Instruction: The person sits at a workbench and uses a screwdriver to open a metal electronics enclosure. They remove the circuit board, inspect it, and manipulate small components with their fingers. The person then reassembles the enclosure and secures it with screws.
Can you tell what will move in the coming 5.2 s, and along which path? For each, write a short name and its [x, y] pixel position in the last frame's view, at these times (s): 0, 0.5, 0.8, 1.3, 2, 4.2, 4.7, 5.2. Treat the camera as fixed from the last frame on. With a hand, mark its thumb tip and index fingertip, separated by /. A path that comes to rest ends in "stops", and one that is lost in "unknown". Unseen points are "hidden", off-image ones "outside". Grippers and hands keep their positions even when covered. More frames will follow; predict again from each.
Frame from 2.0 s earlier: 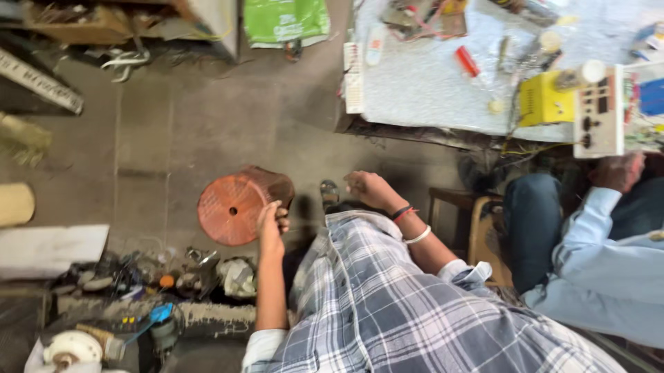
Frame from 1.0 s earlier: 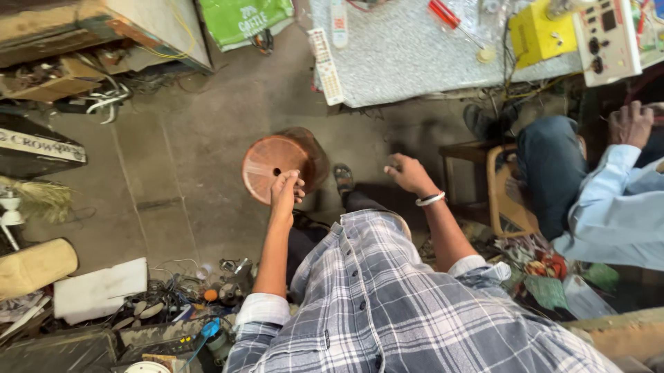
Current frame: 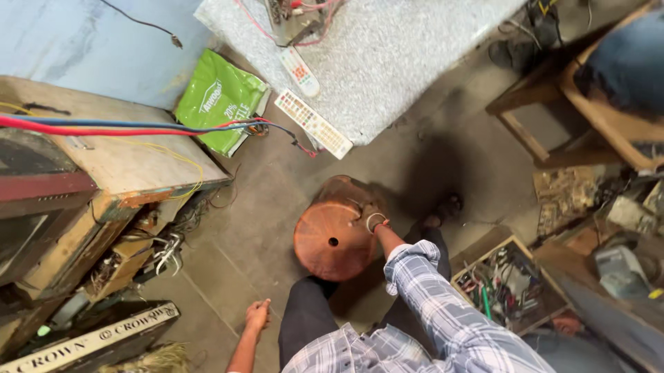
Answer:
round brown plastic stool: [334, 237] [389, 210] [408, 177] [389, 151] [409, 134] stops
metal chassis with circuit board: [290, 16] [290, 16] [290, 16] [290, 16] [290, 16] [359, 38] [363, 44] [368, 47]
left hand: [282, 270]/[283, 282] [386, 210]/[380, 213] [404, 191]/[392, 191] [367, 125]/[357, 125] [392, 136]/[385, 141] [355, 40]/[323, 27] [355, 51]/[324, 42] [359, 57]/[329, 47]
right hand: [326, 227]/[347, 193] [388, 204]/[398, 170] [410, 163]/[423, 155] [359, 127]/[372, 122] [379, 89]/[390, 92] [384, 59]/[382, 53] unknown

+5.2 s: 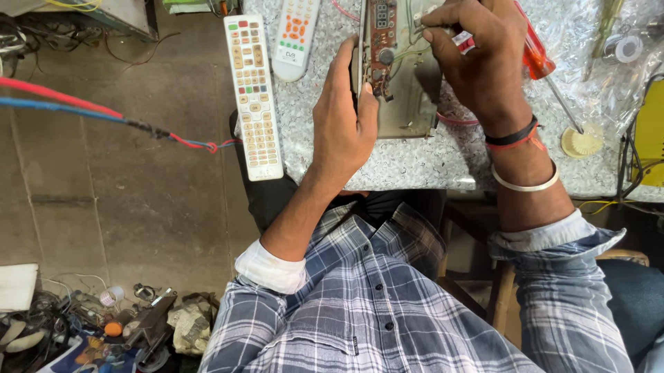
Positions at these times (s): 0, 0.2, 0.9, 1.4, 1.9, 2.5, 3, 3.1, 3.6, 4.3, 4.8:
metal chassis with circuit board: [399, 64] [401, 63] [408, 42] [400, 54] [400, 52] [400, 51] [404, 40] [403, 37] [402, 56] [396, 64] [385, 65]
black strip of tape: hidden hidden hidden hidden hidden hidden hidden hidden hidden [411, 40] [395, 27]
left hand: [375, 75]/[349, 18] [373, 78]/[349, 24] [364, 93]/[344, 44] [354, 91]/[339, 46] [351, 89]/[338, 44] [351, 90]/[338, 45] [354, 106]/[336, 67] [353, 107]/[334, 68] [393, 104]/[363, 35] [373, 66]/[380, 20] [361, 73]/[363, 18]
right hand: [415, 13]/[414, 3] [421, 16]/[417, 6] [450, 24]/outside [438, 32]/[438, 3] [432, 31]/[429, 10] [434, 30]/[429, 10] [453, 42]/outside [456, 44]/outside [492, 68]/outside [419, 68]/[413, 25] [414, 14]/[417, 13]

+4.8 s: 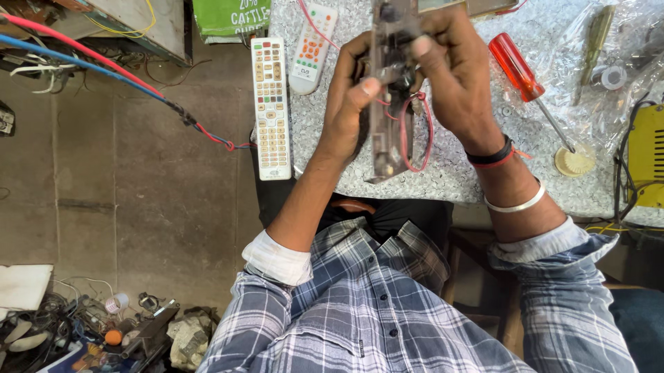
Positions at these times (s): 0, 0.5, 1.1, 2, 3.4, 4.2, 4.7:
metal chassis with circuit board: [394, 88] [389, 92] [400, 89] [407, 96] [413, 119] [402, 114] [403, 115]
red-handled screwdriver: [530, 89] [530, 89] [530, 89] [530, 89] [472, 35] [467, 45] [472, 47]
black strip of tape: [399, 47] [434, 51] [461, 36] [512, 5] stops
left hand: [369, 86]/[374, 43] [361, 82]/[377, 45] [358, 77]/[379, 54] [363, 84]/[380, 67] [386, 81]/[396, 84] [371, 76]/[381, 73] [376, 77]/[382, 70]
right hand: [417, 37]/[420, 38] [468, 25]/[449, 36] [417, 56]/[430, 30] [459, 73]/[449, 85] outside [496, 37]/[521, 2] [496, 33]/outside

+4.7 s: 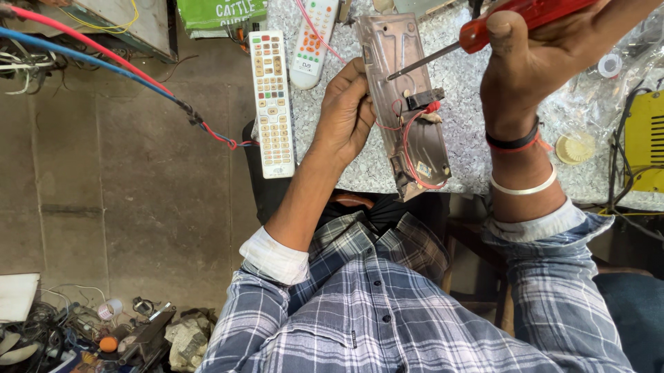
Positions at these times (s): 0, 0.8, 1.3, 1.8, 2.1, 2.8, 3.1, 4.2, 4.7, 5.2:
metal chassis with circuit board: [406, 106] [411, 87] [413, 87] [412, 89] [405, 88] [394, 97] [393, 97] [413, 95] [416, 95] [420, 88]
red-handled screwdriver: [479, 33] [450, 20] [439, 22] [441, 11] [433, 3] outside outside outside outside outside
left hand: [377, 67]/[383, 60] [370, 63]/[383, 60] [372, 61]/[387, 60] [371, 62]/[387, 62] [366, 65]/[381, 68] [355, 70]/[370, 65] [358, 69]/[373, 71] [375, 58]/[397, 60] [376, 54]/[398, 57] [384, 43]/[410, 48]
right hand: [504, 18]/outside outside/[490, 21] outside/[462, 10] outside [420, 6]/outside [398, 27]/[415, 9] [406, 24]/[406, 10] [390, 35]/[394, 11] [408, 16]/outside outside

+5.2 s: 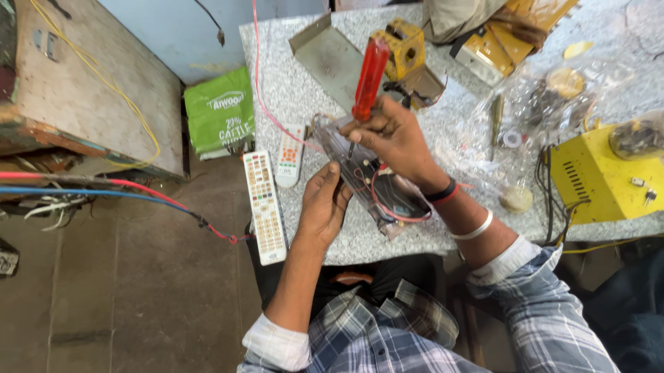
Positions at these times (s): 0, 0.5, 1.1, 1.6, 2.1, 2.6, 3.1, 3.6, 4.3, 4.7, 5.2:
red-handled screwdriver: [365, 98] [362, 95] [362, 101] [366, 110] [367, 115] [380, 111] [381, 103] [374, 97] [379, 116] [356, 140] [347, 154]
left hand: [335, 152]/[357, 151] [334, 151]/[354, 150] [333, 154]/[352, 155] [334, 152]/[352, 151] [335, 155]/[353, 152] [337, 158]/[355, 155] [336, 151]/[355, 147] [335, 145]/[355, 143] [336, 152]/[354, 148] [336, 154]/[349, 154] [324, 163]/[332, 159]
right hand: [341, 125]/[340, 92] [342, 125]/[333, 109] [343, 128]/[347, 106] [339, 131]/[337, 117] [346, 136]/[350, 118] [355, 138]/[352, 122] [351, 126]/[356, 107] [344, 118]/[342, 105] [364, 134]/[370, 124] [338, 156]/[357, 144] [348, 167]/[352, 154]

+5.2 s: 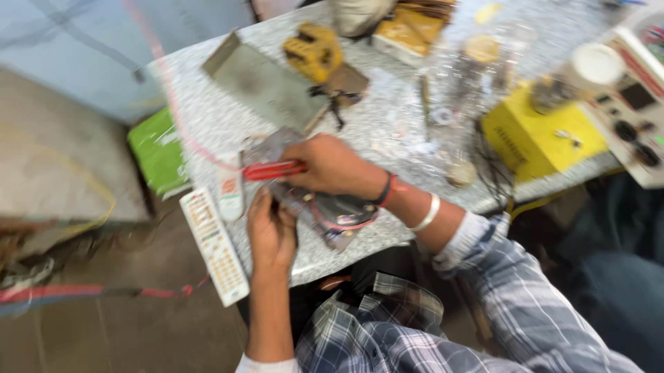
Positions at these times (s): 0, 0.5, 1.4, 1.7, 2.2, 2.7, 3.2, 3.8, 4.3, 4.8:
metal chassis with circuit board: [308, 189] [296, 196] [316, 189] stops
red-handled screwdriver: [282, 169] [270, 185] [287, 165] [285, 174] [291, 167] [296, 165] [297, 162] [297, 163] [294, 168] [294, 162]
left hand: [264, 183]/[272, 176] [261, 198]/[261, 180] [273, 173]/[276, 161] [272, 176]/[275, 160] [273, 177]/[275, 161] [275, 179]/[280, 168] [275, 179]/[280, 167] [276, 179]/[279, 166] [262, 183]/[276, 170] [274, 183]/[278, 170]
right hand: [287, 182]/[288, 168] [285, 187]/[286, 177] [280, 182]/[288, 165] [280, 185]/[278, 168] [283, 181]/[290, 163] [293, 177]/[302, 164] [291, 180]/[305, 163] [295, 179]/[302, 163] [297, 179]/[287, 165] [289, 182]/[288, 162]

